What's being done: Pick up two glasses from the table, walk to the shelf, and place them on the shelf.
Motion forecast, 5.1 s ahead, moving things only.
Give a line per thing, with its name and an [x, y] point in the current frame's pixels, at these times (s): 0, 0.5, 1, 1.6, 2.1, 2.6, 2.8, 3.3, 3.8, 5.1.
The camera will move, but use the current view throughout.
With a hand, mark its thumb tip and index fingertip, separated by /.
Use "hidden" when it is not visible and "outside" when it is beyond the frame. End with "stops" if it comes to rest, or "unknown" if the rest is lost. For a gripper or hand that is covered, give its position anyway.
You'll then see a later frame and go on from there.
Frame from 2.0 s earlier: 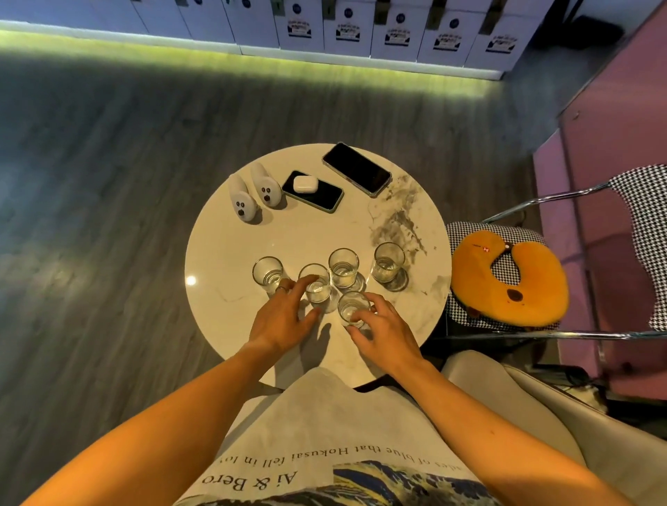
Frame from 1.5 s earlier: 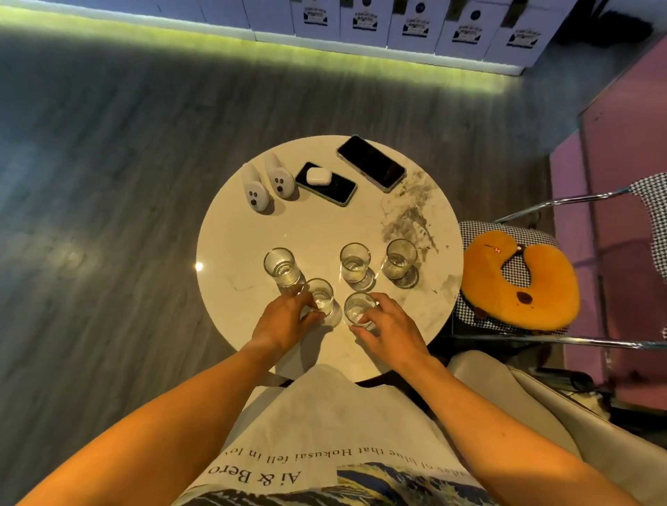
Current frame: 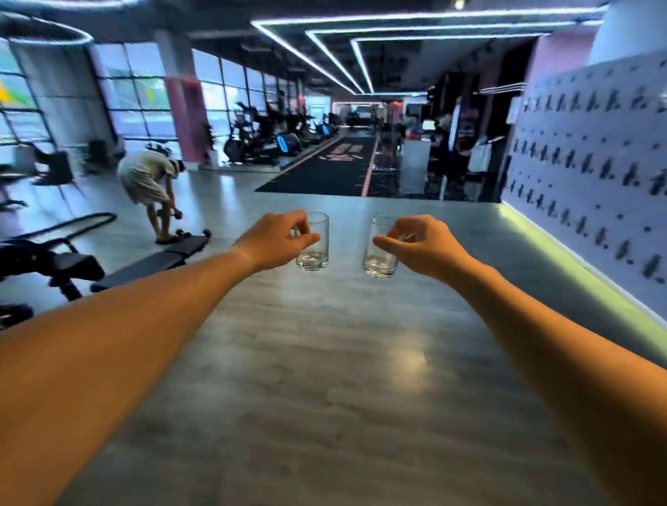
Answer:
clear drinking glass: [312, 242] [153, 201] outside outside outside outside outside hidden hidden hidden
clear drinking glass: [382, 247] [229, 195] [28, 193] outside outside outside outside outside hidden hidden
left hand: [314, 234]/[302, 237] [160, 193]/[146, 200] outside outside outside outside outside unknown
right hand: [369, 235]/[385, 245] [218, 189]/[233, 193] [2, 187]/[29, 190] outside outside outside outside outside unknown

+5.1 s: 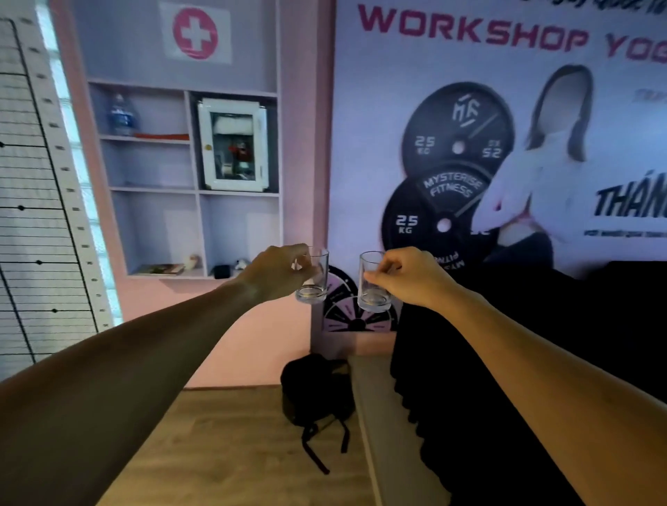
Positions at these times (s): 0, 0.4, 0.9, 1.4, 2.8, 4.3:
clear drinking glass: [312, 275] [273, 234] [223, 212] [172, 194] [121, 175] [120, 175]
clear drinking glass: [375, 281] [315, 236] [260, 209] [200, 191] [140, 174] [132, 174]
left hand: [317, 269]/[306, 273] [276, 231]/[267, 233] [224, 207]/[218, 209] [174, 192]/[169, 193] [121, 173]/[118, 174] [125, 173]/[111, 164]
right hand: [362, 273]/[375, 280] [307, 233]/[317, 236] [251, 205]/[259, 208] [194, 189]/[202, 191] [137, 172]/[142, 174] [139, 176]/[139, 168]

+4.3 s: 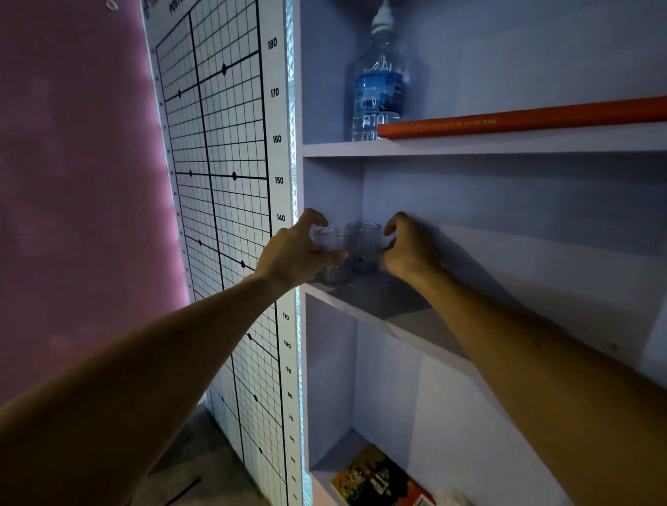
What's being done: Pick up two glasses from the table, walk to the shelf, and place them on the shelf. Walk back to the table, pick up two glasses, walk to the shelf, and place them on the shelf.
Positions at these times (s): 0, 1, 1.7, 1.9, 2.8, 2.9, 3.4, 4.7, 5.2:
left hand: [345, 252]/[322, 223] [244, 340]/[226, 339] unknown
right hand: [384, 254]/[387, 233] [285, 293]/[292, 286] outside outside outside outside outside outside outside

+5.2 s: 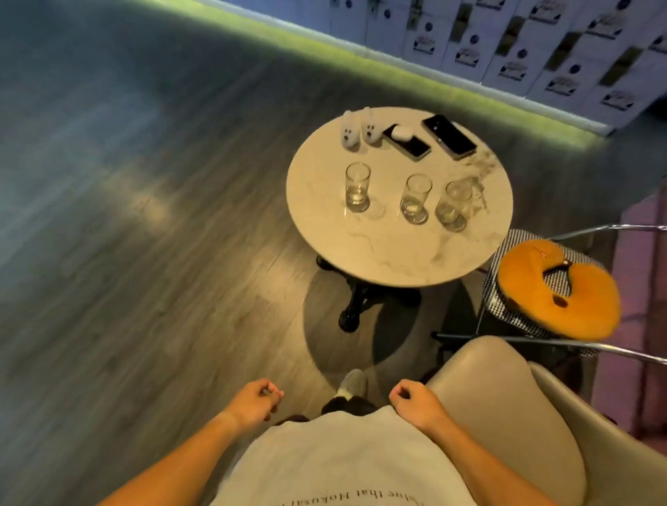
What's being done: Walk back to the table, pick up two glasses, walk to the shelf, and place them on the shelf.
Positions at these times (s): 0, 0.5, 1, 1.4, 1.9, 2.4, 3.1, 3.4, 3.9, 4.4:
clear drinking glass: [357, 185] [357, 185] [357, 185] [356, 184] [279, 170] [2, 124] outside hidden hidden hidden
clear drinking glass: [415, 196] [415, 196] [416, 197] [416, 197] [332, 160] [108, 103] outside hidden hidden hidden
left hand: [281, 387]/[278, 395] [327, 262]/[323, 269] [345, 192]/[344, 172] [352, 188]/[353, 185] [281, 172]/[279, 174] outside outside unknown
right hand: [393, 392]/[389, 399] [409, 242]/[408, 237] [413, 199]/[417, 193] [409, 192]/[412, 195] [332, 156]/[336, 157] [81, 98]/[100, 94] outside unknown

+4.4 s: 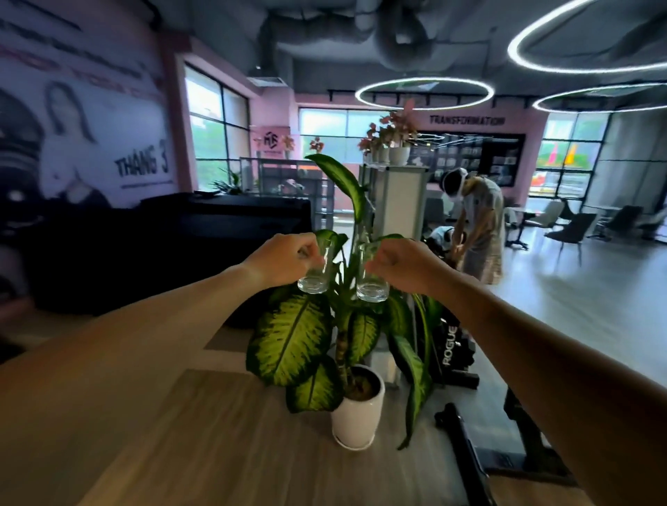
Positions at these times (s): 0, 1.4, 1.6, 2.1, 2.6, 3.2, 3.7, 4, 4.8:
clear drinking glass: [316, 265] [220, 196] [216, 194] [184, 193] [142, 189] [58, 190] outside outside outside
clear drinking glass: [373, 272] [244, 197] [238, 196] [202, 193] [161, 188] [78, 189] outside outside outside
left hand: [321, 257]/[314, 261] [222, 193]/[220, 195] [218, 192]/[216, 193] [186, 191]/[184, 192] [142, 186]/[140, 188] [56, 188]/[58, 188] outside outside outside
right hand: [363, 264]/[381, 268] [240, 194]/[246, 196] [234, 194]/[239, 196] [199, 191]/[202, 193] [156, 186]/[160, 187] [71, 188]/[76, 189] outside outside outside

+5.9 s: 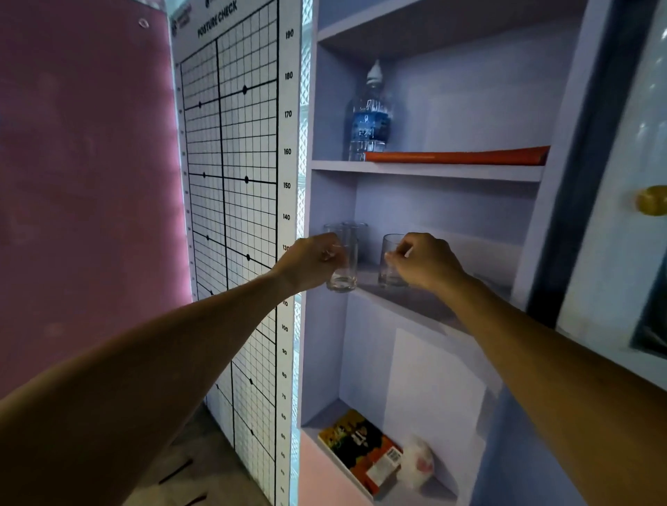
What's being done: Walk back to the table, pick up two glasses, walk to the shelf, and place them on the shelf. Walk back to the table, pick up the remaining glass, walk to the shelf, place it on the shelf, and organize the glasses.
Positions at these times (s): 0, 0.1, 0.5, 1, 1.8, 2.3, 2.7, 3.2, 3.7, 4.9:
clear drinking glass: [342, 265] [340, 264] [338, 254] [343, 251] [340, 251] [348, 250] [351, 250] [351, 255] hidden hidden
clear drinking glass: [394, 261] [391, 259] [384, 255] [380, 250] [375, 248] [376, 248] [376, 248] [376, 248] hidden hidden
left hand: [342, 259]/[343, 258] [341, 258]/[343, 257] [343, 252]/[342, 250] [346, 253]/[341, 227] [347, 250]/[335, 224] [354, 249]/[333, 235] [357, 247]/[339, 245] [254, 320]/[242, 321] outside outside
right hand: [387, 253]/[395, 257] [384, 252]/[393, 256] [378, 248]/[386, 249] [378, 244]/[395, 234] [375, 243]/[390, 232] [367, 255]/[368, 249] [367, 256]/[370, 255] [273, 296]/[281, 297] outside outside

